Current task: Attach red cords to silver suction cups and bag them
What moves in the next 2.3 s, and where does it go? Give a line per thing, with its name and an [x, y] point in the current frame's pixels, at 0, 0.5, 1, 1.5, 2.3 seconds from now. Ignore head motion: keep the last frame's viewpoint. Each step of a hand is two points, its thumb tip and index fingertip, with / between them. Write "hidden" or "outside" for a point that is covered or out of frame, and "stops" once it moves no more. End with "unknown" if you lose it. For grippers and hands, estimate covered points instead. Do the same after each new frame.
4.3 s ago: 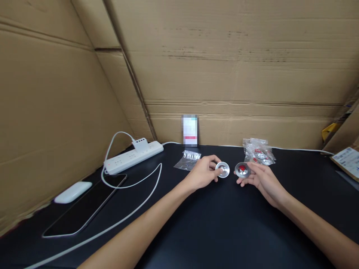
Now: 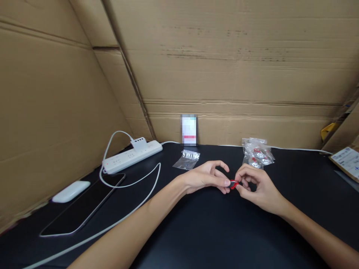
silver suction cup with red tab: [232, 184] [234, 176] [229, 182] [236, 170] [236, 169]
silver suction cup with red tab: [233, 184] [234, 176] [229, 181] [236, 169] [236, 168]
small clear plastic bag: [187, 159] [193, 159] [198, 160] [229, 162] [232, 166]
left hand: [231, 184]/[230, 172] [208, 152]/[206, 156] [195, 163]/[193, 157] [226, 167]/[226, 163] [229, 165]/[230, 163]
right hand: [238, 187]/[237, 186] [238, 178]/[240, 177] [236, 184]/[237, 184] [240, 172]/[242, 172] [241, 168]/[242, 168]

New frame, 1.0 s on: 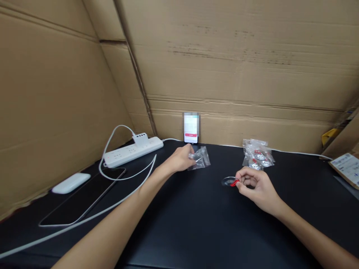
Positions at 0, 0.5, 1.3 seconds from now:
silver suction cup with red tab: [229, 182] [237, 170] [236, 169]
silver suction cup with red tab: [229, 181] [237, 169] [237, 169]
small clear plastic bag: [199, 158] [231, 161] [234, 166]
left hand: [196, 162]/[194, 155] [227, 167]/[227, 163] [230, 165]/[230, 163]
right hand: [236, 185]/[237, 184] [240, 173]/[243, 173] [241, 168]/[242, 168]

